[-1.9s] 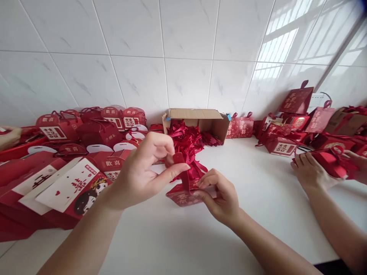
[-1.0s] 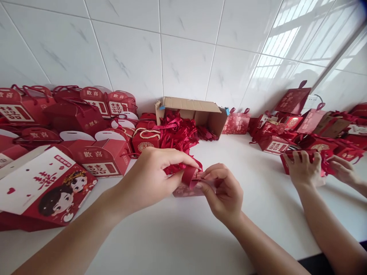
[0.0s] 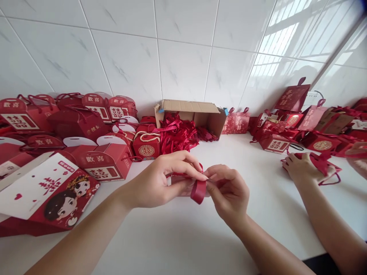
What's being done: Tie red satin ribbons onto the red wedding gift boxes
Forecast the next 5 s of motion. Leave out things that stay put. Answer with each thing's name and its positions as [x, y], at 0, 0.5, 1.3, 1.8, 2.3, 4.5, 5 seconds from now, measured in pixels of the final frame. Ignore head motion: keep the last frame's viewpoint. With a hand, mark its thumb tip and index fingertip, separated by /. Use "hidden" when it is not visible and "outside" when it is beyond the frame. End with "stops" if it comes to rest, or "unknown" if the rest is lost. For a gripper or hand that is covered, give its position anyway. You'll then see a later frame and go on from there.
red gift box with gold characters: [188, 186] [191, 183] [181, 191] [186, 194] [191, 191] [255, 134] [255, 134]
dark red ribbon strap: [198, 190] [200, 174] [196, 157] [197, 160] [195, 161] hidden hidden
left hand: [192, 181]/[210, 183] [196, 177]/[209, 164] [197, 164]/[195, 145] [201, 166]/[198, 153] [199, 167]/[196, 159] [176, 190]/[185, 182] [175, 190]/[180, 179]
right hand: [206, 180]/[211, 183] [209, 178]/[215, 182] [200, 168]/[202, 159] [202, 170]/[202, 170] [204, 172]/[201, 172] unknown

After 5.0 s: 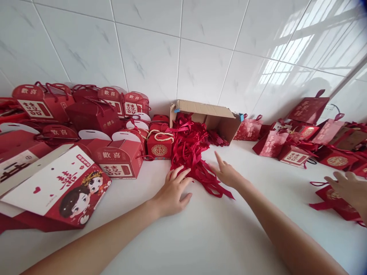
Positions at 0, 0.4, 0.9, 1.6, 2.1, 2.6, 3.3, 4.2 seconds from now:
pile of red satin ribbons: [190, 145] [189, 137] [194, 133] [188, 140] [190, 140] [191, 139] [189, 137] [190, 141]
left hand: [189, 194]/[195, 183] [189, 196]/[194, 193] [188, 192]/[195, 190] [189, 194]/[192, 195] stops
right hand: [208, 165]/[214, 155] [178, 151]/[180, 150] [209, 125]/[204, 121] [194, 134]/[190, 128] [204, 152]/[204, 153] [200, 135]/[202, 136] [197, 131]/[194, 132] [199, 155]/[201, 154]

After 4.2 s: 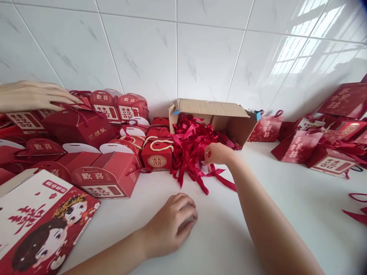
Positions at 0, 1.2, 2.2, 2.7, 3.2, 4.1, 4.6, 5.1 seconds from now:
pile of red satin ribbons: [194, 147] [193, 148] [193, 148] [196, 145] [195, 141] [196, 151] [214, 151] [227, 161]
loose red satin ribbon: hidden [202, 234] [202, 234] [202, 234] [202, 234] [202, 234] [213, 245] hidden
dark red ribbon strap: hidden hidden hidden hidden hidden [203, 131] [259, 118] hidden
left hand: [191, 222]/[198, 223] [191, 220]/[200, 221] [191, 224]/[199, 223] [191, 224]/[200, 222] [190, 225]/[200, 221] [193, 229]/[200, 221] [205, 247]/[226, 247] unknown
right hand: [206, 164]/[208, 163] [262, 206]/[259, 208] [186, 143]/[181, 142] [175, 165]/[177, 163] [182, 160]/[183, 158] [211, 127]/[200, 115] [298, 89]/[301, 77] unknown

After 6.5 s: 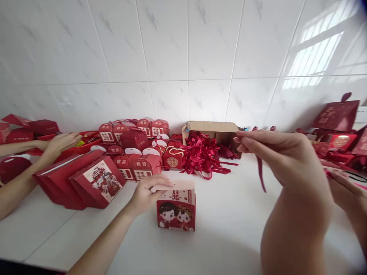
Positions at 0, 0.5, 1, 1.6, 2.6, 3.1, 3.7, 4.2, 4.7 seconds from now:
dark red ribbon strap: [260, 168] [250, 155] [228, 164] [224, 144] [207, 167] [211, 168] [211, 160] [210, 161] [211, 153]
red and white cartoon couple gift box: [176, 208] [193, 185] [199, 158] [193, 158] [175, 202] [189, 206] [191, 201] stops
left hand: [166, 186]/[170, 187] [191, 165]/[192, 163] [188, 135]/[187, 131] [179, 133]/[178, 129] [193, 170]/[202, 170] [192, 170]/[207, 150] [196, 168]/[207, 144] [191, 166]/[201, 143] [197, 161]/[206, 139]
right hand: [245, 142]/[241, 134] [238, 142]/[237, 135] [209, 157]/[206, 139] [228, 148]/[235, 142] [210, 167]/[208, 166] [213, 161]/[215, 156] [214, 147]/[219, 147] [210, 149]/[214, 148] [214, 142]/[217, 142]

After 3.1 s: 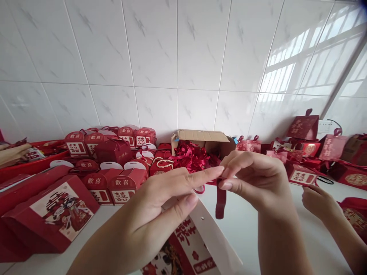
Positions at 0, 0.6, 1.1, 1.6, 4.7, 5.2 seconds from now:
dark red ribbon strap: [221, 197] [220, 186] [218, 186] [217, 175] [188, 218] [201, 208]
red and white cartoon couple gift box: [189, 244] [195, 235] [192, 227] [193, 230] [153, 262] [155, 255]
left hand: [194, 198]/[213, 172] [199, 195]/[212, 164] [191, 191]/[203, 162] [198, 185]/[207, 156] unknown
right hand: [220, 186]/[226, 183] [222, 169]/[226, 168] [217, 171]/[219, 169] [220, 162]/[221, 160] [189, 240]/[191, 230] [186, 232]/[196, 224]

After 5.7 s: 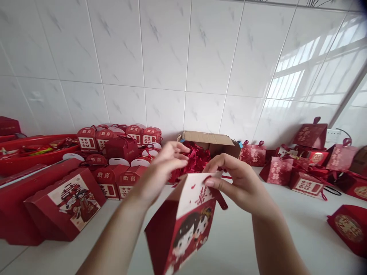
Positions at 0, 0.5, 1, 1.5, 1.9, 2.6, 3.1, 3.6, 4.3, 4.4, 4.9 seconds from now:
dark red ribbon strap: [220, 198] [215, 196] [190, 159] [179, 169] [190, 206] [199, 194] [200, 194] [203, 185] [205, 180] stops
red and white cartoon couple gift box: [185, 222] [196, 173] [199, 174] [193, 222] [184, 205] [191, 199] [192, 202] [203, 196] [198, 185] stops
left hand: [181, 156]/[184, 151] [210, 180]/[203, 195] [190, 161]/[179, 161] unknown
right hand: [206, 180]/[212, 179] [207, 160]/[212, 165] [212, 156]/[218, 161] [196, 196]/[201, 194] [209, 203]/[206, 212] [212, 192]/[209, 200] [210, 189]/[207, 193] [212, 181]/[210, 186] [213, 173]/[215, 181] [214, 172]/[216, 180] [215, 174]/[220, 183]

